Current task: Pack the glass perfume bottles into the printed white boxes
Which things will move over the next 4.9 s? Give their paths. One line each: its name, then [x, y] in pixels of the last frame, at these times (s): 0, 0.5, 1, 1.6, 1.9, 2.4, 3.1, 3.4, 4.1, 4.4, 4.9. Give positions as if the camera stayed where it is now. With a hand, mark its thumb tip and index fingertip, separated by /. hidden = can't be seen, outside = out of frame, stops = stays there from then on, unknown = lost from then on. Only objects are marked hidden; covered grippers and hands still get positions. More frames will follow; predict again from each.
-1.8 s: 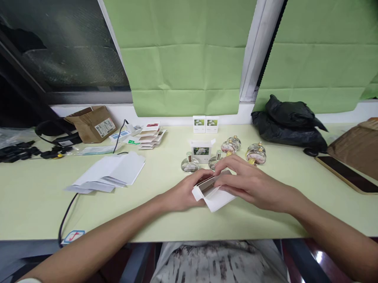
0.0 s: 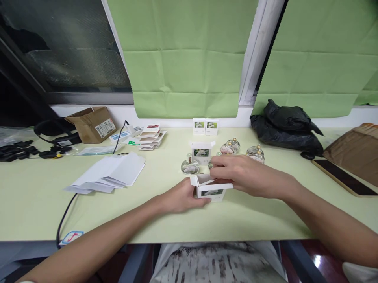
left hand: [210, 201]/[218, 186] [210, 200]/[214, 186] [212, 202]/[215, 183] [211, 198]/[208, 173] [208, 196]/[205, 175] [205, 195]/[206, 188] [205, 187]/[207, 181] [205, 188]/[204, 175] [198, 186]/[207, 180] [196, 188]/[207, 182] [204, 187]/[201, 173]
right hand: [221, 176]/[220, 185] [218, 179]/[215, 183] [219, 178]/[217, 184] [219, 181]/[215, 184] [225, 180]/[215, 172] [234, 206]/[224, 184] [227, 188]/[219, 183] [226, 186]/[229, 174] [235, 182]/[225, 184] [226, 192]/[223, 180] [221, 190]/[218, 173]

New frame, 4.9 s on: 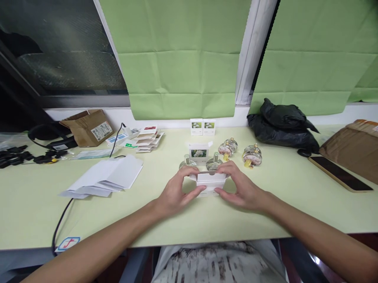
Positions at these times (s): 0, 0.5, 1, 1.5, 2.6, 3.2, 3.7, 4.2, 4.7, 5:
white flower-printed box: [210, 185] [210, 185] [205, 186] [197, 187] [197, 181] stops
round clear glass perfume bottle: [187, 164] [187, 164] [187, 164] [190, 164] [202, 145] [196, 163] [194, 167] stops
left hand: [202, 188]/[198, 173] [205, 193]/[198, 168] [197, 195]/[191, 175] [187, 193]/[186, 190] [188, 183]/[188, 178] [191, 181]/[188, 172] [193, 181]/[183, 164] stops
right hand: [219, 191]/[216, 174] [218, 195]/[216, 173] [221, 169]/[214, 163] [195, 168]/[187, 154] [209, 147]/[210, 143] [203, 165]/[200, 148] [203, 168]/[197, 159] [202, 166]/[196, 162] [204, 166]/[197, 166] [203, 168]/[196, 167]

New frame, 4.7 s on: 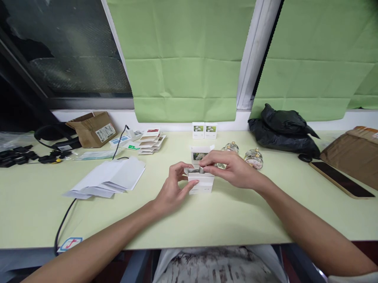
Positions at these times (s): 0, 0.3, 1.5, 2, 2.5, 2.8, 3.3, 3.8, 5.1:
white flower-printed box: [201, 182] [200, 183] [204, 188] [203, 182] [204, 184] [203, 184] [204, 189] [204, 191] [201, 194]
round clear glass perfume bottle: [198, 171] [198, 171] [202, 184] [199, 174] [198, 175] [199, 175] [199, 181] [201, 187] [195, 188]
left hand: [195, 182]/[188, 167] [195, 182]/[188, 167] [199, 197]/[195, 179] [199, 185]/[196, 173] [195, 186]/[200, 174] [196, 204]/[198, 169] [202, 195]/[202, 181] [200, 195]/[201, 171] [202, 193]/[206, 185]
right hand: [206, 169]/[199, 169] [206, 171]/[199, 170] [208, 187]/[197, 185] [208, 175]/[198, 174] [206, 175]/[195, 174] [206, 175]/[195, 172] [210, 181]/[200, 181] [214, 184]/[208, 192] [209, 181]/[207, 190]

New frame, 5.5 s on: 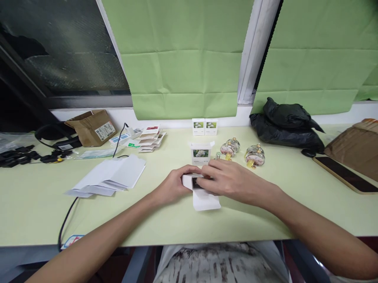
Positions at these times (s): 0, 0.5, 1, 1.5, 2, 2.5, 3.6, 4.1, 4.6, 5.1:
white flower-printed box: [201, 189] [199, 169] [198, 170] [198, 170] [201, 168] [198, 169] [211, 171] stops
left hand: [199, 190]/[202, 173] [193, 169]/[194, 161] [196, 187]/[193, 161] [199, 184]/[194, 163] [197, 181]/[195, 163] [195, 174]/[195, 170] [194, 178]/[200, 173] [194, 177]/[194, 168] [192, 171]/[196, 168] [192, 175]/[198, 167]
right hand: [211, 178]/[208, 184] [212, 177]/[211, 172] [211, 174]/[204, 169] [212, 177]/[207, 173] [216, 173]/[212, 172] [214, 174]/[212, 173] [224, 176]/[225, 171] [227, 180]/[231, 179] [226, 175]/[225, 175] [223, 171]/[219, 171]

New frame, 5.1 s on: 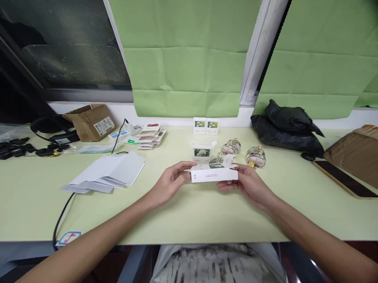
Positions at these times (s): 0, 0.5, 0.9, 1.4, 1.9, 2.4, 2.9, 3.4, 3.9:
white flower-printed box: [213, 172] [207, 175] [206, 175] [209, 172] [210, 169] [209, 177] [199, 180] [203, 183] [200, 185]
left hand: [193, 174]/[198, 166] [188, 171]/[195, 168] [189, 168]/[190, 169] [192, 172]/[187, 173] [190, 169]/[189, 172] [198, 186]/[199, 162] [204, 197]/[207, 177] [205, 202]/[206, 169] [209, 207]/[207, 182]
right hand: [224, 171]/[219, 171] [220, 173]/[216, 176] [221, 175]/[218, 176] [221, 175]/[217, 171] [221, 182]/[218, 168] [220, 181]/[221, 167] [211, 173]/[205, 168] [211, 176]/[212, 177] [207, 176]/[211, 180]

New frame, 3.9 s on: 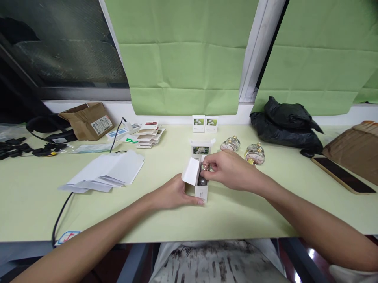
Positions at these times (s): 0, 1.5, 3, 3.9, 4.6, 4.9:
white flower-printed box: [199, 183] [201, 184] [203, 174] [203, 176] [202, 175] [200, 175]
round clear glass perfume bottle: [203, 175] [204, 176] [204, 165] [205, 166] [204, 167] [201, 167]
left hand: [208, 204]/[206, 180] [208, 205]/[208, 179] [198, 183]/[199, 171] [201, 182]/[200, 170] [200, 183]/[198, 169] [203, 184]/[200, 168]
right hand: [205, 174]/[210, 178] [207, 175]/[212, 177] [210, 172]/[214, 162] [212, 175]/[203, 165] [213, 175]/[202, 164] [214, 173]/[213, 161]

